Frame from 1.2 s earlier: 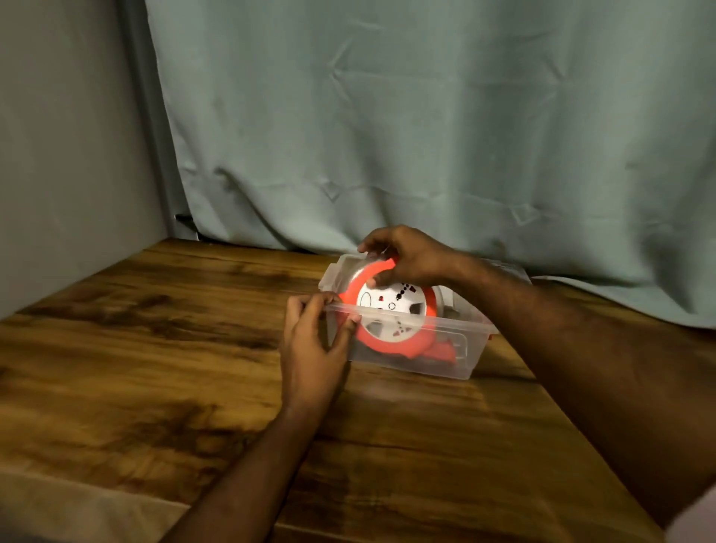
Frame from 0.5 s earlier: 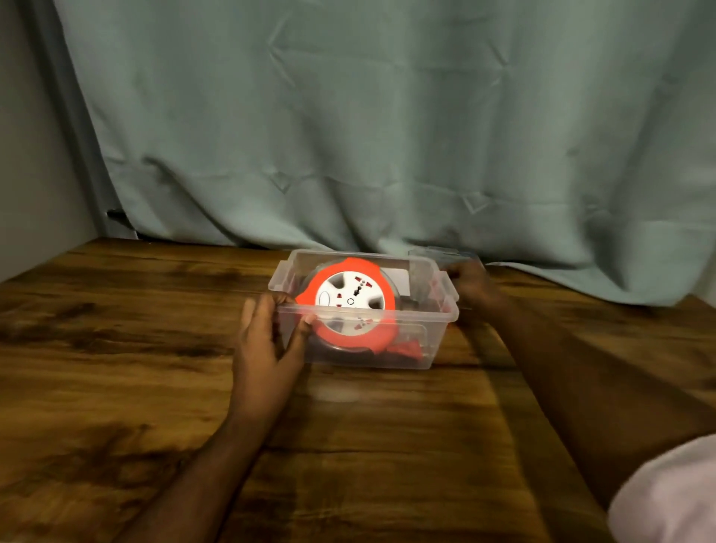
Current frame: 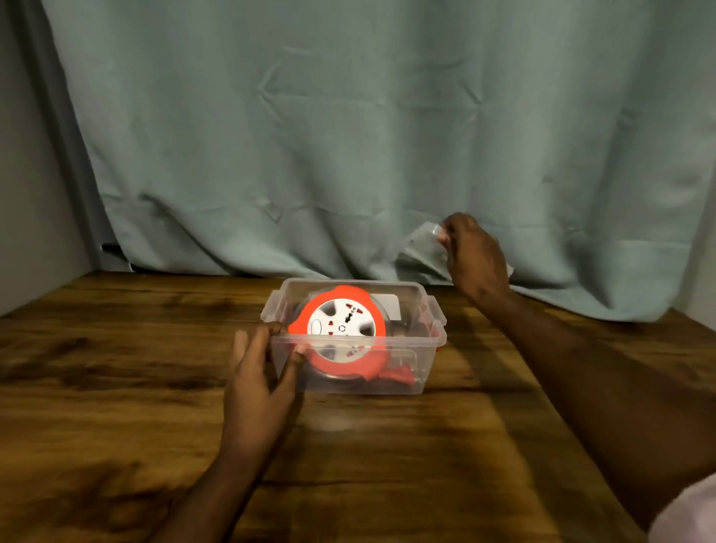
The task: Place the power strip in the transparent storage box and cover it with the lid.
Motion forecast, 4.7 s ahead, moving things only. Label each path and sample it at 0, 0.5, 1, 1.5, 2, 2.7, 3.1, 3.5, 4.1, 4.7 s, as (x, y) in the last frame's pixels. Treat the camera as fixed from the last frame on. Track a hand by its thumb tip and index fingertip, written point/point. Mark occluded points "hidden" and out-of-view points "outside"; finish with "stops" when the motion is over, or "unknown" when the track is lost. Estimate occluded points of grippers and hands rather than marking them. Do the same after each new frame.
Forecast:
transparent plastic lid: (447, 255) (351, 285) (357, 305) (359, 308) stops
left hand: (302, 347)/(290, 333) (274, 333)/(244, 297) (272, 331)/(256, 310) (292, 293)/(298, 284) (292, 282)/(286, 274) (278, 292)/(280, 304) (286, 295)/(252, 297) (289, 299)/(270, 298) (284, 300)/(275, 300) (312, 328)/(298, 336)
right hand: (447, 243)/(445, 233) (418, 265)/(421, 263) (405, 285)/(419, 283) (422, 288)/(427, 287) (420, 286)/(413, 287) (412, 308)/(416, 318) (407, 306)/(433, 308) (416, 299)/(446, 288) (434, 289)/(438, 289) (390, 330)/(393, 329)

